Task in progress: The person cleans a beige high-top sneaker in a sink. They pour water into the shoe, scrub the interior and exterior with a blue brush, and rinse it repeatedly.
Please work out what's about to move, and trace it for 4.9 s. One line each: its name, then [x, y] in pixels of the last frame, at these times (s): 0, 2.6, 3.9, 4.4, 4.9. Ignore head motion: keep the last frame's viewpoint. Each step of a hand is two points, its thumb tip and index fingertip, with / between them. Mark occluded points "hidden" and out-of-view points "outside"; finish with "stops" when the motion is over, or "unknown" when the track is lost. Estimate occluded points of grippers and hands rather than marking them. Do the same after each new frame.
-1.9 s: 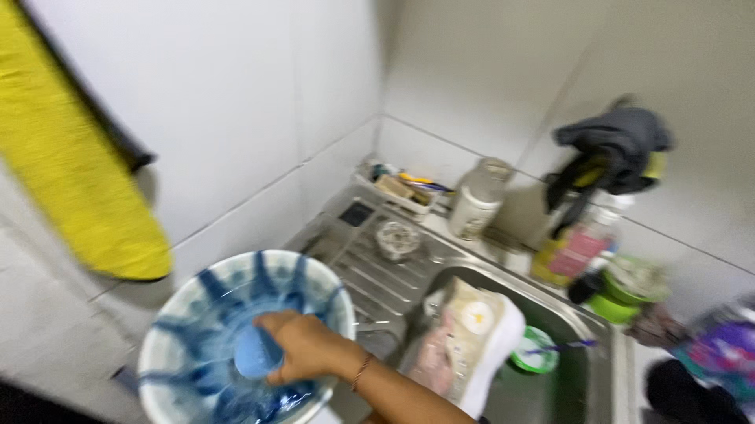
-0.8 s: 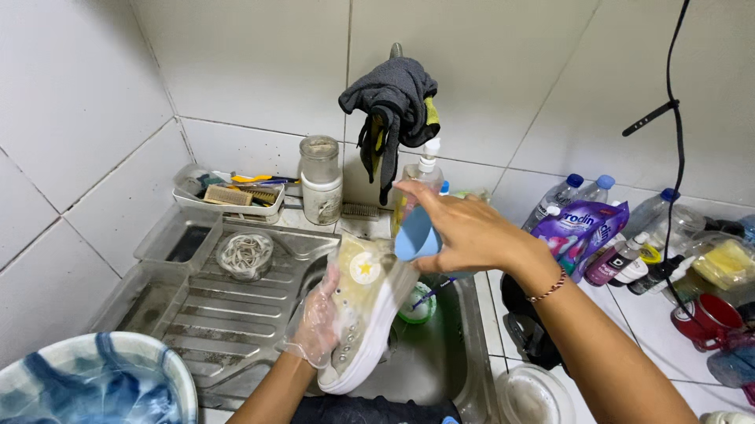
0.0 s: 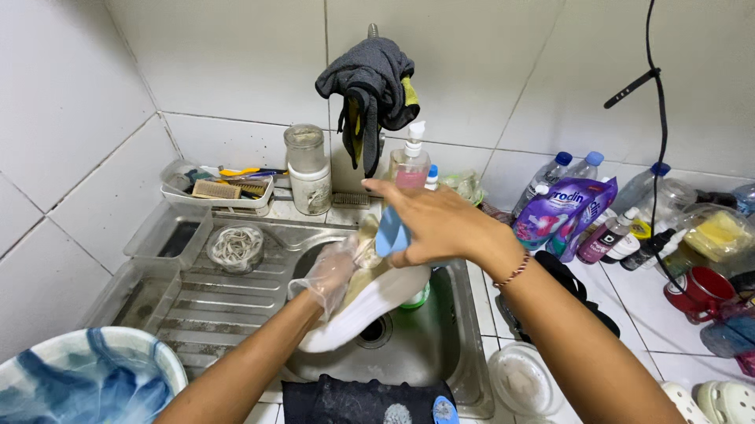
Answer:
beige high-top sneaker: [363, 294] [385, 323] [366, 310] [362, 311] [349, 331]
light blue plastic cup: [395, 233] [154, 300] [477, 273] [498, 273] [503, 306]
left hand: [361, 247]/[363, 271] [375, 296]/[368, 309] [349, 293]/[352, 290] [339, 259]/[350, 266] [305, 317]/[305, 310]
right hand: [396, 270]/[370, 191] [167, 350]/[140, 270] [448, 301]/[425, 231] [475, 289]/[484, 239] [492, 325]/[509, 289]

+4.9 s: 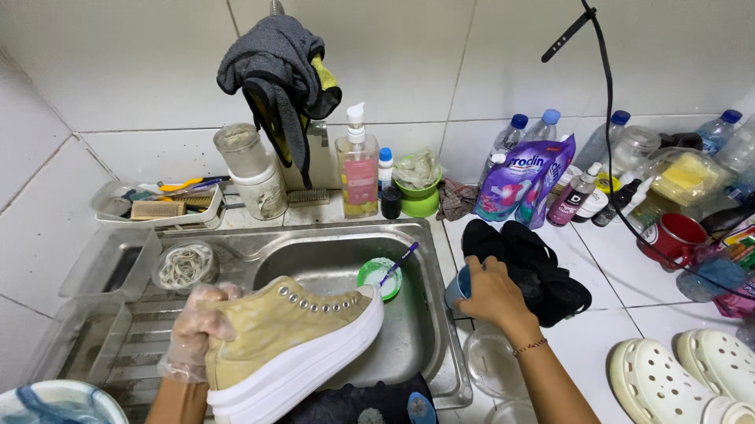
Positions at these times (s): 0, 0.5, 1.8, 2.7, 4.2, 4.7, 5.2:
beige high-top sneaker: [289, 347] [313, 401] outside [319, 419] [328, 388] [333, 399] [340, 400]
blue scrub brush: [421, 410] [421, 410] [436, 409] [432, 340] [372, 299] [369, 419] [391, 393]
left hand: [238, 341]/[232, 335] outside outside/[338, 411] [335, 378]/[350, 375] [297, 400]/[291, 395] [344, 397]/[342, 383] [351, 404]/[363, 383]
right hand: [455, 310]/[470, 268] [366, 357]/[336, 349] outside/[442, 420] [371, 338]/[406, 376] [337, 342]/[358, 349] [381, 386]/[377, 383] [363, 378]/[368, 348]

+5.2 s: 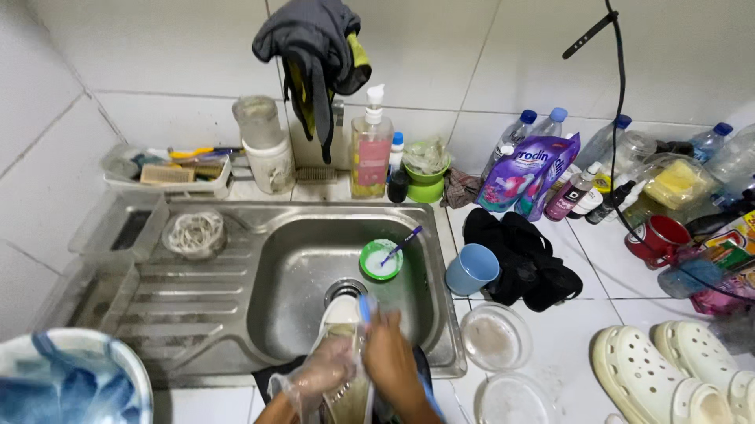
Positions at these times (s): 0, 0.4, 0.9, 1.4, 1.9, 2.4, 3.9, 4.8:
beige high-top sneaker: [346, 365] [352, 366] [351, 367] [347, 366] [344, 364] [350, 370] [346, 385] [343, 363]
blue scrub brush: [395, 359] [408, 357] [382, 369] [380, 334] [367, 373] [403, 351] [397, 380] [367, 385]
left hand: [356, 369]/[368, 350] [357, 365]/[368, 360] [354, 380]/[375, 361] [356, 371]/[371, 355] [363, 372]/[371, 364] [356, 370]/[366, 349] [351, 370]/[363, 356] [351, 410]/[360, 373]
right hand: [370, 345]/[375, 319] [380, 351]/[378, 330] [380, 374]/[379, 347] [369, 344]/[375, 333] [360, 386]/[372, 368] [366, 344]/[369, 337] [356, 353]/[364, 347] [371, 394]/[373, 363]

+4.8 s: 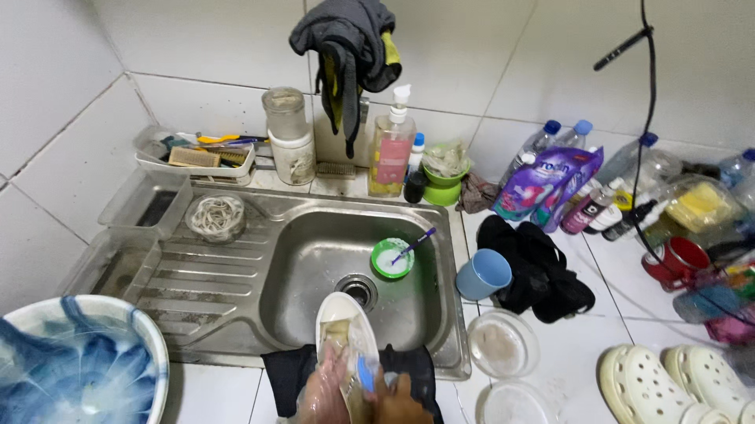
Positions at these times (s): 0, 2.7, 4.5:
beige high-top sneaker: [347, 359] [350, 378] [347, 383]
blue scrub brush: [370, 383] [412, 384] outside
left hand: [352, 406]/[363, 371] [318, 353]/[361, 349] [335, 386]/[357, 384]
right hand: [373, 391]/[378, 361] [378, 370]/[380, 341] [373, 414]/[379, 385]

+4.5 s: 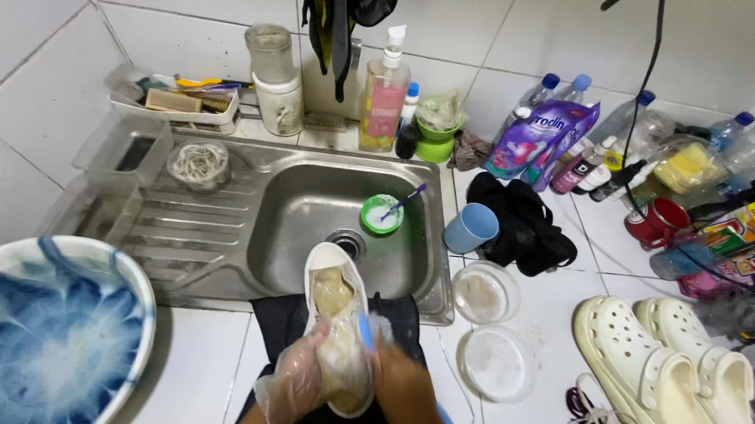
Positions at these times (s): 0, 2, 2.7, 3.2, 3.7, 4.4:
beige high-top sneaker: [340, 330] [339, 319] [340, 305] [342, 306] [344, 325] [345, 320]
blue scrub brush: [395, 367] [369, 337] [395, 295] [371, 305] [398, 327] [365, 358]
left hand: [327, 332]/[349, 331] [312, 338]/[334, 324] [354, 314]/[364, 284] [358, 320]/[353, 284] [350, 303]/[362, 298] [333, 288]/[357, 282]
right hand: [364, 356]/[371, 331] [370, 357]/[363, 336] [365, 284]/[368, 275] [371, 317]/[373, 288] [367, 315]/[369, 290] [383, 367]/[375, 333]

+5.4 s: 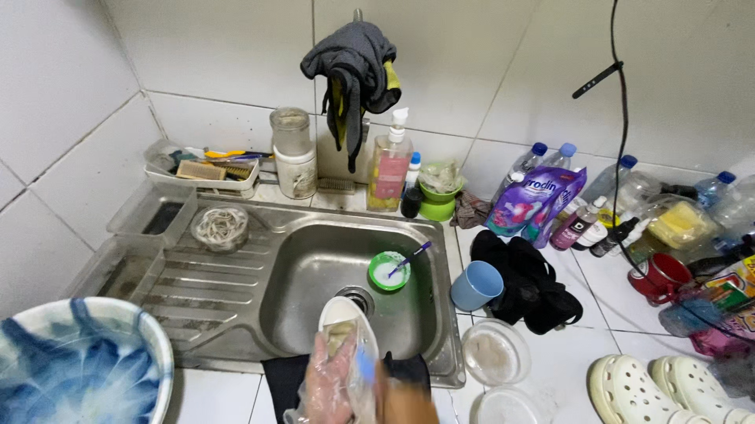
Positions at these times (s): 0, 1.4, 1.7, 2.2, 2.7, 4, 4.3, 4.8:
beige high-top sneaker: [349, 363] [355, 377] [346, 370] [340, 369] [314, 367] [320, 331] [321, 327] [304, 328]
light blue plastic cup: [475, 286] [475, 286] [475, 286] [472, 280] [376, 319] outside [24, 386] [327, 257]
blue scrub brush: [370, 377] [436, 404] [441, 395] [439, 389] stops
left hand: [318, 343]/[364, 332] [361, 350]/[373, 351] [359, 405]/[361, 414] [350, 405]/[357, 407] [315, 301]/[307, 347] [315, 286]/[287, 323] [309, 285]/[295, 309] [315, 273]/[321, 278]
right hand: [375, 388]/[379, 359] [429, 423]/[435, 394] [429, 420]/[445, 391] [453, 293]/[502, 271] [386, 362]/[362, 267] outside outside/[21, 347] [333, 303]/[309, 224]

